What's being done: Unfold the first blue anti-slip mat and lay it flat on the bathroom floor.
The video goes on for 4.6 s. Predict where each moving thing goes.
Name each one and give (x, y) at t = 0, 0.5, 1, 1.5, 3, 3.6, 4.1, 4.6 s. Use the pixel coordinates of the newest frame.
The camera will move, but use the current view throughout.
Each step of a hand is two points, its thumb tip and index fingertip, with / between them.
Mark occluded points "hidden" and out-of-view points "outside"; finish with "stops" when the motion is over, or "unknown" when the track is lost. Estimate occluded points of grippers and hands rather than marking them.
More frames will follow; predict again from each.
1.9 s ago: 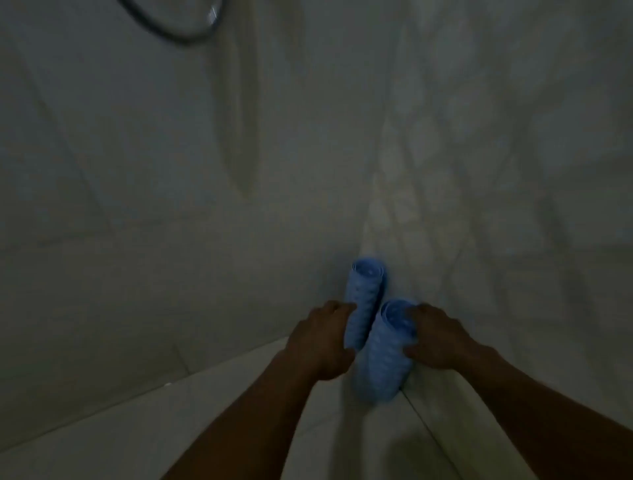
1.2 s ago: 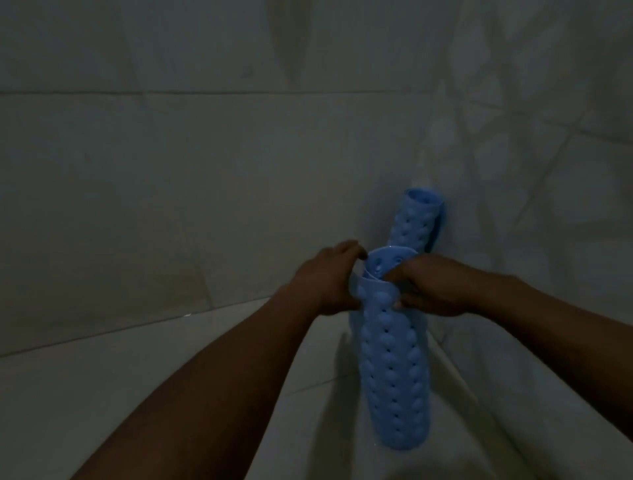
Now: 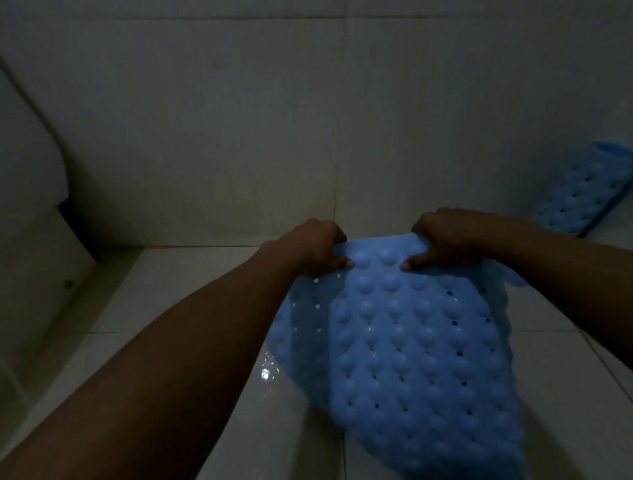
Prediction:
blue anti-slip mat: (405, 351) (377, 395) (380, 406) (378, 413) (390, 402) (392, 403) (403, 401) (399, 394)
left hand: (353, 260)/(338, 248) (313, 316)/(318, 298) (368, 381)/(339, 338) (360, 404)/(335, 363) (349, 393)/(324, 353) (349, 391)/(324, 352) (348, 389)/(322, 353) (336, 381)/(310, 348)
right hand: (398, 269)/(420, 248) (375, 301)/(392, 276) (402, 329)/(443, 321) (422, 348)/(447, 353) (464, 338)/(508, 323) (462, 339)/(495, 339) (458, 363)/(485, 344) (426, 383)/(449, 351)

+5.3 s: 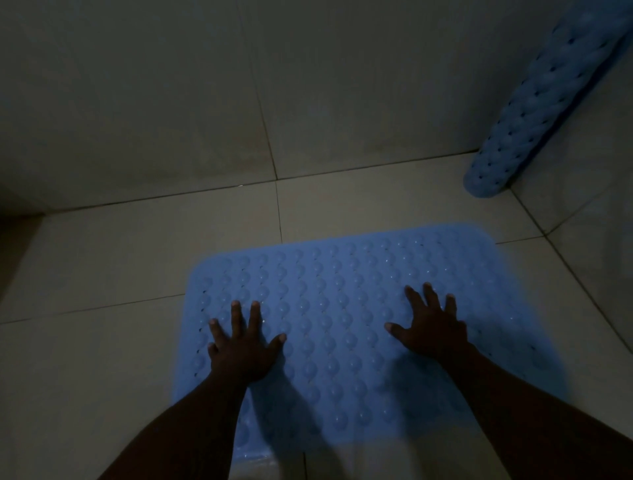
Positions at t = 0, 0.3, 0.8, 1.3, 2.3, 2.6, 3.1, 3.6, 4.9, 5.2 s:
left hand: (285, 334)/(254, 303) (285, 335)/(254, 304) (285, 336)/(253, 305) (358, 288)/(330, 254) (377, 288)/(370, 256) (379, 285)/(369, 254) (259, 303)/(238, 272) (247, 303)/(241, 279) (262, 397)/(240, 359) (264, 397)/(241, 359)
right hand: (385, 324)/(409, 285) (383, 325)/(408, 285) (383, 324)/(408, 285) (420, 277)/(438, 250) (416, 263)/(424, 237) (417, 264)/(424, 238) (275, 291)/(281, 259) (269, 289)/(267, 264) (293, 396)/(298, 351) (291, 394)/(298, 347)

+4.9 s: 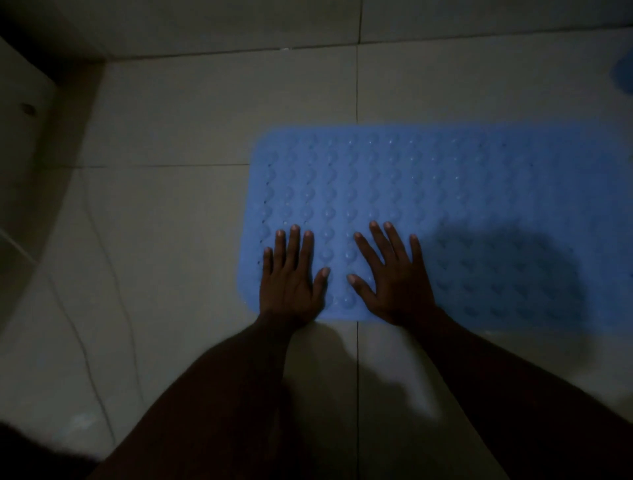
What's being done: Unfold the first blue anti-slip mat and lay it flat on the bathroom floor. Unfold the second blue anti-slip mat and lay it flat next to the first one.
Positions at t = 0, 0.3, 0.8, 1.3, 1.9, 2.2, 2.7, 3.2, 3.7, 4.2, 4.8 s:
blue anti-slip mat: (624, 74) (624, 74) (624, 74) (624, 74) (624, 74) (624, 74) (624, 74) (624, 74) outside outside (497, 100)
left hand: (323, 271)/(305, 234) (324, 272)/(304, 235) (327, 264)/(308, 228) (507, 252)/(493, 206) (526, 251)/(516, 204) (525, 252)/(518, 205) (532, 248)/(522, 203) outside outside outside outside
right hand: (354, 276)/(364, 236) (352, 273)/(364, 233) (356, 271)/(371, 230) (565, 256)/(594, 230) (565, 252)/(602, 218) (570, 249)/(594, 220) (561, 251)/(583, 222) outside outside outside outside

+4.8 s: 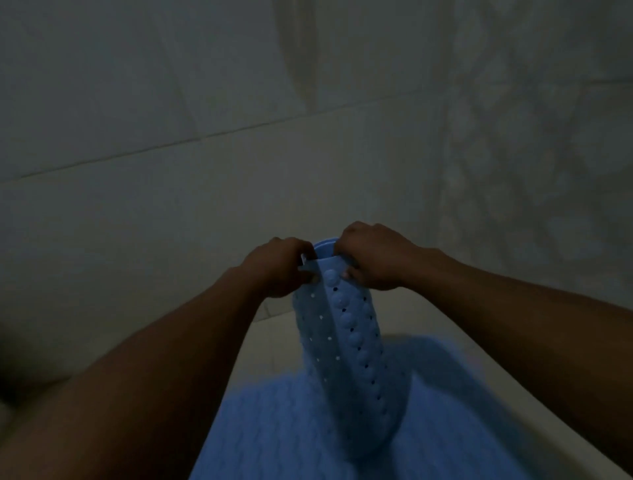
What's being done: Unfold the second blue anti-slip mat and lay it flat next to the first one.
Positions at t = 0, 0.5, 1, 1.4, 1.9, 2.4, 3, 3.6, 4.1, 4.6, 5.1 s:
blue anti-slip mat: (348, 346) (292, 360) (279, 386) (273, 434) outside outside outside outside outside outside outside
left hand: (317, 280)/(313, 262) (248, 308)/(237, 282) (231, 343)/(220, 335) (215, 410)/(210, 391) outside outside outside outside outside outside outside
right hand: (341, 272)/(339, 255) (271, 291)/(271, 276) (260, 317)/(262, 289) (257, 381)/(272, 351) outside/(245, 434) outside outside outside outside outside outside

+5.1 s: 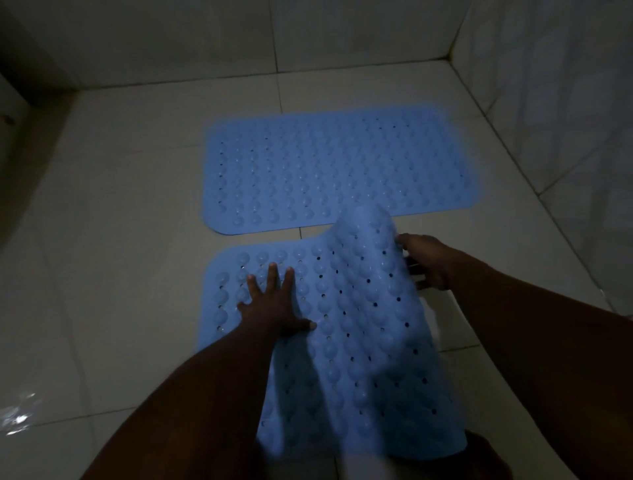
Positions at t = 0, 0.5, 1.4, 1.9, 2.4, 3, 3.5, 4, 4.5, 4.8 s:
blue anti-slip mat: (336, 336) (346, 329) (349, 322) (355, 318) (359, 317) (364, 314) (364, 319) (374, 320) (368, 319) (368, 320)
left hand: (317, 327)/(289, 267) (316, 318)/(285, 261) (375, 344)/(356, 270) (376, 337)/(355, 263) (377, 337)/(355, 261) (378, 337)/(355, 261) (379, 335)/(356, 261) (380, 333)/(365, 264) (367, 330)/(347, 262) (365, 330)/(346, 264)
right hand: (391, 238)/(390, 256) (403, 227)/(438, 239) (421, 245)/(469, 221) (434, 230)/(476, 228) (449, 235)/(476, 238) (477, 240)/(528, 216) (412, 275)/(451, 259) (421, 275)/(450, 252) (413, 273)/(440, 252) (413, 274)/(440, 253)

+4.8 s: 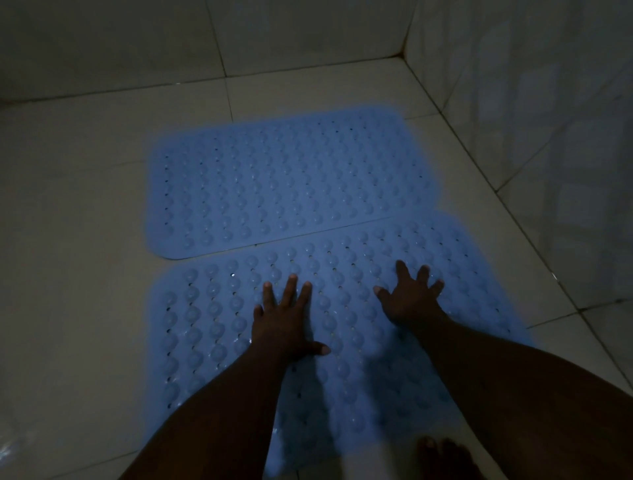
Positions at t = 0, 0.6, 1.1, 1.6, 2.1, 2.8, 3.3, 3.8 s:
left hand: (329, 351)/(306, 280) (327, 347)/(307, 277) (338, 334)/(312, 273) (378, 267)/(366, 238) (386, 264)/(377, 229) (387, 266)/(375, 233) (243, 311)/(226, 277) (231, 296)/(210, 263)
right hand: (376, 285)/(402, 260) (375, 285)/(402, 259) (377, 270)/(405, 253) (408, 238)/(423, 219) (410, 238)/(416, 225) (408, 239)/(415, 225) (270, 287)/(277, 255) (246, 287)/(255, 252)

